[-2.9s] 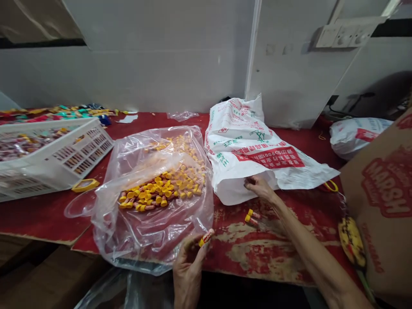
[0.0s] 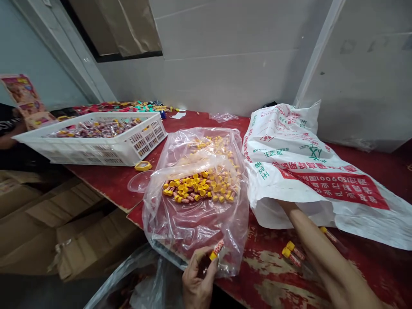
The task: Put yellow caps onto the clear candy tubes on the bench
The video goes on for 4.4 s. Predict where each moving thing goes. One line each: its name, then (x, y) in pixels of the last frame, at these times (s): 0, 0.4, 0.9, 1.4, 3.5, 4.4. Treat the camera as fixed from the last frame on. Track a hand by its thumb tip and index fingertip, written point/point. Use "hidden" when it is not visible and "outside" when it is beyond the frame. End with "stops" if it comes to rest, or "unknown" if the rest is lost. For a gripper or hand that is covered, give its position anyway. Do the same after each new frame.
yellow-capped candy tube: (217, 250) (243, 259) (278, 284) (304, 273) hidden (337, 253)
yellow-capped candy tube: hidden hidden hidden hidden (267, 274) (278, 294)
left hand: (218, 259)/(215, 251) (243, 268)/(238, 257) (276, 292)/(273, 275) (269, 281)/(273, 264) (258, 305)/(251, 286) (275, 300)/(279, 292)

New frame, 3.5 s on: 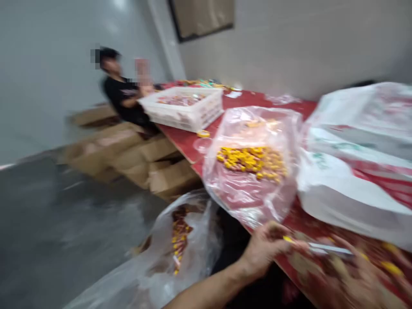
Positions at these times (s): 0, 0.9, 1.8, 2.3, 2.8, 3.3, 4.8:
yellow-capped candy tube: (303, 245) (308, 266) (309, 234) stops
yellow-capped candy tube: hidden hidden hidden (252, 190) (274, 222) (307, 254) (307, 243)
left hand: (301, 248)/(292, 238) (312, 259)/(316, 258) (266, 171)/(263, 171) (263, 194)/(255, 189) (281, 223)/(273, 211) (316, 254)/(314, 243) (258, 180)/(255, 178)

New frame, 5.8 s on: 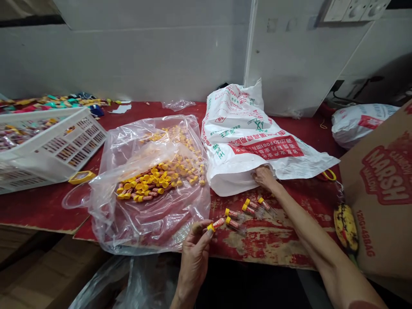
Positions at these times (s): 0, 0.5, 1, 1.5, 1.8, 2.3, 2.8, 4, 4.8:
yellow-capped candy tube: (233, 223) (233, 223) (233, 223) (233, 223) (233, 223) (237, 231) hidden (223, 269) (239, 263)
yellow-capped candy tube: (216, 225) (243, 234) (252, 245) (305, 198) (332, 186) stops
left hand: (213, 230)/(209, 222) (235, 235)/(233, 229) (243, 244)/(244, 234) (223, 240)/(220, 231) (225, 238)/(221, 231) (223, 243)/(218, 234) (237, 247)/(231, 237) (225, 246)/(225, 238) (238, 243)/(247, 236)

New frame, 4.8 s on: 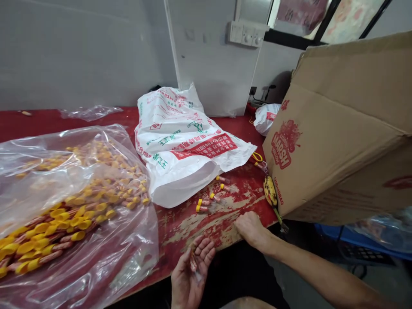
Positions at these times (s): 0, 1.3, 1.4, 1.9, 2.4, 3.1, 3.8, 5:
yellow-capped candy tube: (214, 197) (214, 197) (214, 197) (214, 197) (214, 197) (214, 197) (214, 197) (213, 229)
yellow-capped candy tube: hidden (187, 266) (187, 264) (194, 257) (187, 268) (191, 255) (190, 259) (186, 263)
yellow-capped candy tube: (196, 268) (181, 274) (181, 271) (186, 265) (180, 271) (185, 258) (186, 261) (185, 268)
yellow-capped candy tube: (202, 209) hidden hidden (216, 231) (188, 266) (191, 255) (190, 258) (192, 260)
yellow-capped candy tube: (204, 203) (204, 203) (204, 203) (204, 203) (203, 204) (201, 222) (199, 248) (196, 255)
left hand: (192, 249)/(198, 238) (186, 250)/(189, 244) (187, 249)/(190, 242) (194, 246)/(193, 240) (182, 252)/(186, 251) (189, 245)/(194, 241) (187, 250)/(189, 238) (186, 256)/(193, 244)
right hand: (244, 224)/(244, 229) (231, 223)/(237, 227) (230, 221)/(236, 225) (216, 230)/(215, 234) (205, 205)/(206, 202) (226, 219)/(231, 226) (206, 242)/(197, 238) (211, 229)/(213, 228)

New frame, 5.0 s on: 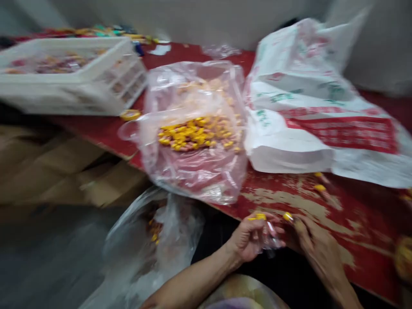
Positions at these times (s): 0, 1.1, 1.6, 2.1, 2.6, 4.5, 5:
yellow-capped candy tube: (292, 220) (129, 247) hidden hidden hidden hidden hidden
yellow-capped candy tube: (324, 193) (324, 193) (319, 189) (315, 206) hidden (263, 231) (261, 230)
yellow-capped candy tube: (267, 230) (127, 251) hidden hidden hidden hidden hidden
yellow-capped candy tube: (260, 230) (122, 257) hidden hidden hidden hidden hidden
yellow-capped candy tube: (264, 227) (125, 252) hidden hidden hidden hidden hidden
yellow-capped candy tube: (269, 227) (125, 249) hidden hidden hidden hidden hidden
yellow-capped candy tube: (322, 178) (322, 178) (322, 178) (322, 178) (322, 178) (299, 216) (271, 234)
left hand: (265, 223)/(272, 218) (142, 240)/(137, 243) unknown
right hand: (293, 220)/(289, 217) (213, 242)/(204, 237) (321, 203)/(321, 193) (330, 214)/(321, 210) (309, 231)/(303, 233) (305, 213)/(301, 221) (397, 201)/(396, 196)

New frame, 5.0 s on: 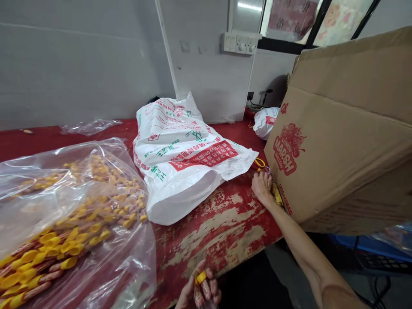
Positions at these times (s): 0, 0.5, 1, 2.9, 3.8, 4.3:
yellow-capped candy tube: (200, 292) (199, 288) (187, 295) hidden hidden hidden
yellow-capped candy tube: (261, 172) (242, 189) hidden outside hidden hidden
yellow-capped candy tube: (205, 286) (206, 286) (205, 293) outside hidden hidden
left hand: (196, 275)/(200, 260) (198, 273)/(204, 260) (204, 280)/(204, 270) outside outside unknown
right hand: (255, 179)/(255, 175) (244, 190)/(242, 190) (230, 224)/(236, 226) (215, 260)/(209, 254) (195, 194)/(195, 192) unknown

